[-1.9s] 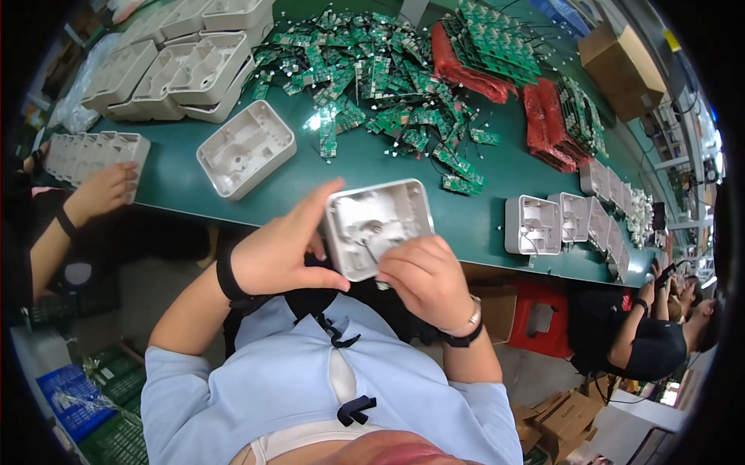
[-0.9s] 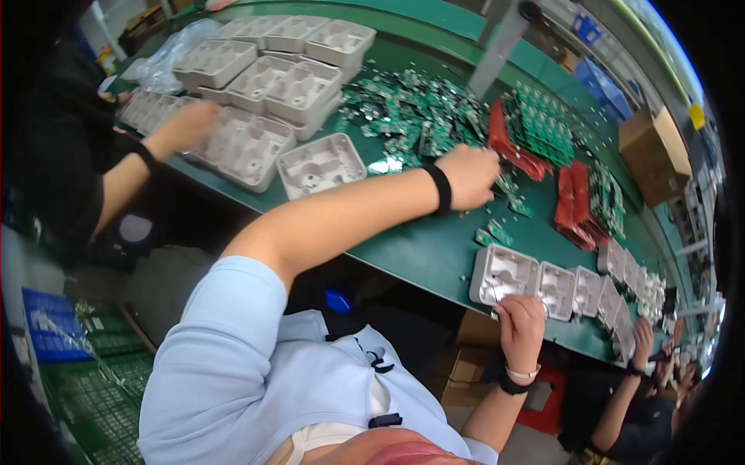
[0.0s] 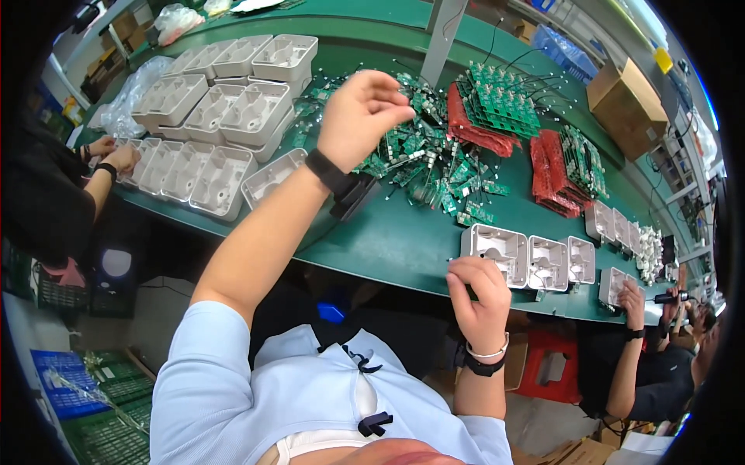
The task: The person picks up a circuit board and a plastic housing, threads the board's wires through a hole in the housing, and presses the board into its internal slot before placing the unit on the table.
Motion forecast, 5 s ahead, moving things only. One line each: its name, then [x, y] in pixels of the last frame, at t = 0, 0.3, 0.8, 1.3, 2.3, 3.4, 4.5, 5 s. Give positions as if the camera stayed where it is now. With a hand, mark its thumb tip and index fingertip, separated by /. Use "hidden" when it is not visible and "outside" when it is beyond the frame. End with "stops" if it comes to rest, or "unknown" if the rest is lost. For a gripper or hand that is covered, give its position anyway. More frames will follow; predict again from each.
white plastic housing: [275, 178] [275, 178] [275, 178] [295, 202] [381, 239] [377, 236] [375, 239] [426, 259]
green circuit board with wire: hidden [391, 128] [429, 170] [465, 215] [440, 252] [423, 234] [387, 287] [408, 306]
left hand: [410, 123]/[408, 106] [394, 152]/[396, 135] [321, 244]/[324, 205] [292, 245]/[273, 176] [364, 271]/[358, 196] [358, 275]/[356, 196] [363, 282]/[346, 202] [384, 295]/[394, 212]
right hand: [453, 276]/[453, 268] [421, 231]/[402, 225] [404, 202]/[375, 211] [417, 230]/[415, 214] [389, 265]/[384, 257] [420, 249]/[431, 234] [371, 290]/[380, 274] [410, 303]/[413, 291]

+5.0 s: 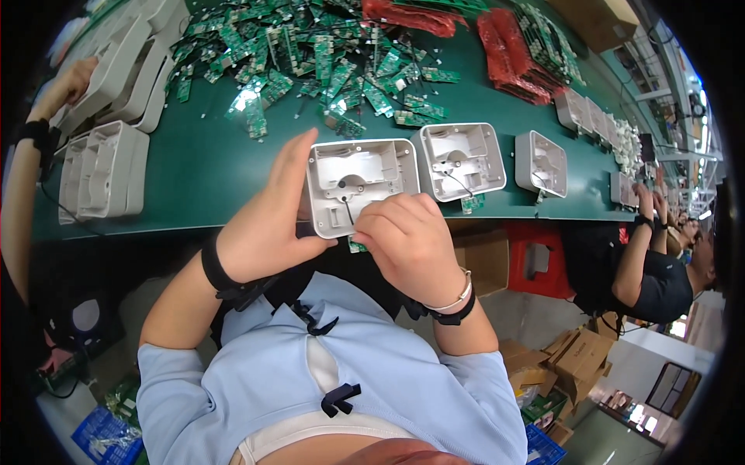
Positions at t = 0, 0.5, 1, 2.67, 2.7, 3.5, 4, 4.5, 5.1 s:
white plastic housing: [461, 160] [477, 159] [519, 162] hidden hidden [584, 169] stops
white plastic housing: [362, 186] [397, 173] [461, 169] [572, 169] [569, 170] [563, 163] stops
white plastic housing: [112, 169] [112, 169] [112, 169] [112, 169] [112, 169] [213, 215] [233, 191] [269, 185] [265, 186]
white plastic housing: hidden hidden hidden hidden hidden [165, 161] [183, 150] stops
white plastic housing: [541, 164] [541, 164] [566, 165] hidden hidden hidden hidden hidden hidden
green circuit board with wire: [359, 244] [407, 224] [464, 211] hidden hidden hidden hidden hidden hidden
green circuit board with wire: hidden hidden hidden hidden hidden [393, 85] [370, 94] [364, 135] [347, 154]
left hand: [327, 236]/[311, 132] [353, 229]/[343, 132] [417, 218]/[419, 129] [141, 197]/[97, 189] [142, 198]/[98, 190] [240, 266]/[196, 234] [255, 241]/[215, 213] [273, 249]/[252, 197] [281, 236]/[225, 158]
right hand: [361, 239]/[360, 224] [440, 185]/[480, 154] [489, 172]/[546, 150] [577, 166]/[586, 146] [567, 160]/[576, 137] [403, 100]/[398, 96] [425, 69]/[416, 65] [302, 192]/[300, 183] [296, 204]/[291, 197]

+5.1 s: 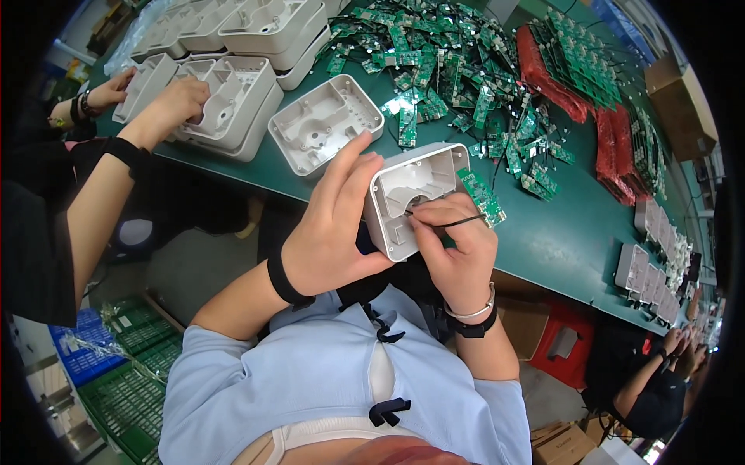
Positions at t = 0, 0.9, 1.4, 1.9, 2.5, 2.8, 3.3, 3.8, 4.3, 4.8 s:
white plastic housing: [419, 198] [407, 191] [410, 186] [406, 184] [398, 181] [401, 196] [406, 201] [407, 198] [396, 192] [404, 192]
green circuit board with wire: [481, 196] [452, 168] [444, 169] [444, 179] [424, 247] [432, 249] [445, 229] [440, 246] [418, 250] [409, 257]
left hand: [391, 243]/[386, 154] [386, 250]/[383, 156] [377, 244]/[376, 150] [377, 246]/[371, 147] [386, 236]/[371, 140] [397, 247]/[388, 152] [402, 252]/[402, 150] [402, 245]/[397, 140] [401, 245]/[389, 142] [396, 263]/[382, 154]
right hand: [418, 220]/[419, 213] [456, 200]/[466, 182] [474, 193]/[470, 177] [458, 227]/[451, 212] [426, 258]/[432, 246] [422, 258]/[425, 244] [432, 239]/[435, 214] [439, 251]/[437, 237] [426, 250]/[431, 234] [426, 251]/[413, 239]

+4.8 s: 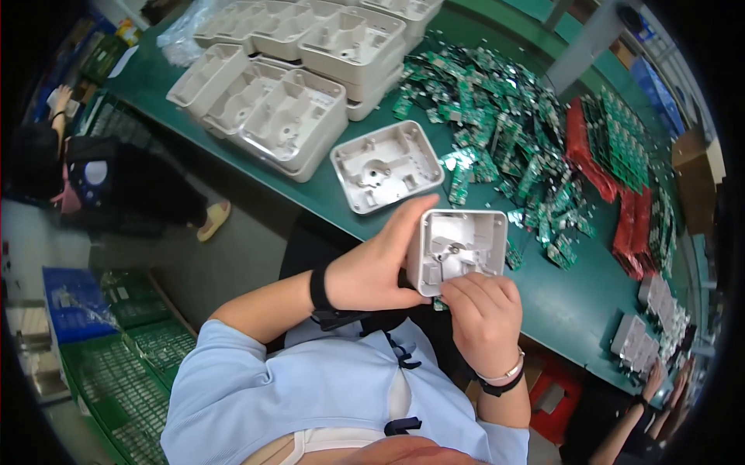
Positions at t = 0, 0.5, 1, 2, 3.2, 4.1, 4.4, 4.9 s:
white plastic housing: [459, 252] [600, 308] [613, 319] stops
white plastic housing: [387, 166] [387, 166] [388, 169] [444, 242] [461, 252] stops
green circuit board with wire: [440, 303] [577, 341] [599, 346] hidden hidden hidden hidden hidden
green circuit board with wire: hidden hidden hidden [550, 251] [515, 270] [480, 233] [480, 256] [441, 305]
left hand: [427, 306]/[434, 205] [361, 208]/[372, 136] [356, 209]/[360, 129] [404, 280]/[430, 198] [425, 299]/[444, 202] [418, 295]/[436, 196] [421, 294]/[438, 196] [418, 290]/[437, 203]
right hand: [455, 301]/[447, 289] [582, 343]/[583, 334] [604, 347]/[606, 337] [557, 242]/[552, 234] [457, 272]/[460, 265] [485, 268]/[494, 260] [486, 270]/[497, 256] [446, 318]/[447, 300]

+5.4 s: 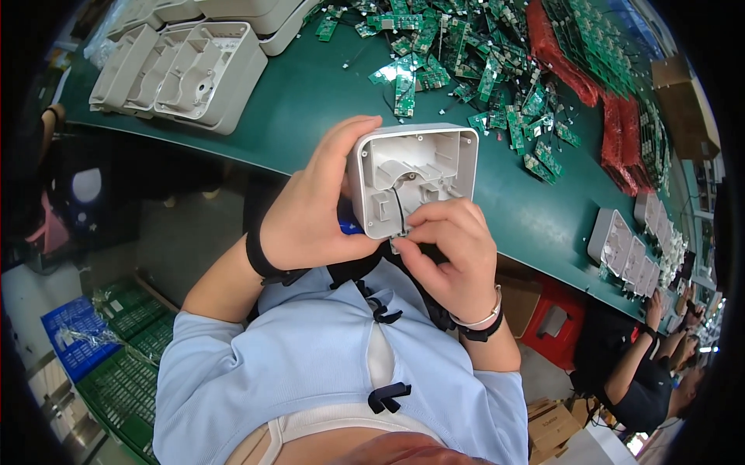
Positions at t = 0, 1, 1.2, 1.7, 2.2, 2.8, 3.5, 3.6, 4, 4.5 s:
white plastic housing: [413, 180] [564, 234] [576, 231] [579, 225] stops
white plastic housing: [212, 72] [212, 72] [212, 72] [211, 77] [206, 93] [276, 157] [370, 159] [373, 160] [396, 167] [403, 177]
white plastic housing: hidden hidden hidden hidden hidden [218, 75] [319, 87] stops
green circuit board with wire: [398, 243] [536, 276] [551, 269] [566, 259] hidden hidden [570, 260] stops
green circuit board with wire: hidden hidden hidden hidden hidden [521, 144] [501, 160] [494, 154] [490, 170] [437, 161]
left hand: [380, 234]/[379, 122] [212, 119]/[172, 72] [210, 109]/[175, 68] [198, 115]/[163, 95] [209, 136]/[173, 109] [278, 216]/[231, 162] [351, 212]/[331, 163] [356, 211]/[335, 161] [359, 227]/[372, 152] [374, 221]/[370, 117]
right hand: [401, 249]/[410, 229] [537, 274]/[547, 266] [556, 264]/[564, 257] [572, 258]/[577, 245] [494, 120]/[498, 93] [536, 140]/[541, 114] [512, 182]/[508, 172] [523, 166]/[516, 159] [427, 192]/[432, 187] [408, 204]/[406, 199]

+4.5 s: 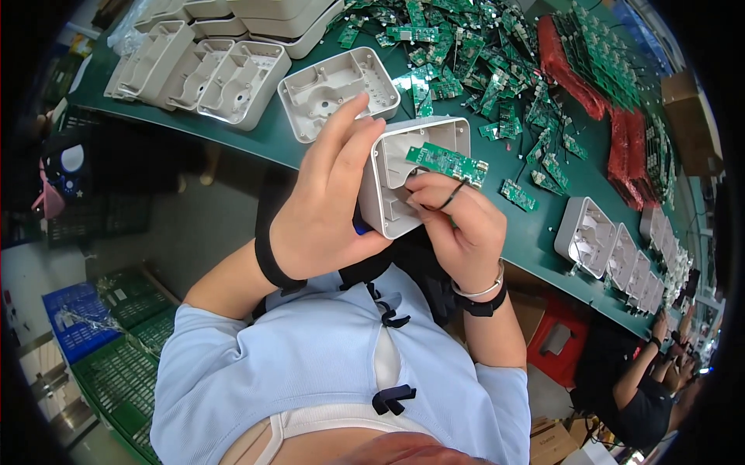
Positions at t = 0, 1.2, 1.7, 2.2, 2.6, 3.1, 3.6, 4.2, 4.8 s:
white plastic housing: [414, 174] [414, 177] [410, 175] [409, 174] [500, 240] [515, 255] [535, 202] [538, 194] [538, 194]
green circuit board with wire: [447, 164] [424, 218] [422, 233] [408, 236] [487, 298] [499, 304] [516, 245] [529, 243] [529, 243]
green circuit board with wire: hidden hidden hidden hidden hidden hidden [546, 107] [464, 123] [454, 107]
left hand: [385, 220]/[386, 117] [380, 232]/[380, 119] [378, 231]/[372, 120] [381, 233]/[365, 124] [421, 202]/[458, 159] [521, 180]/[528, 173] [549, 93]/[547, 90] [427, 140]/[448, 106] [321, 147]/[317, 69]
right hand: [419, 205]/[416, 199] [443, 235]/[437, 228] [420, 250]/[419, 240] [415, 234]/[413, 215] [491, 292]/[493, 284] [501, 299]/[506, 290] [517, 242]/[521, 234] [505, 212]/[518, 193] [463, 177]/[457, 165]

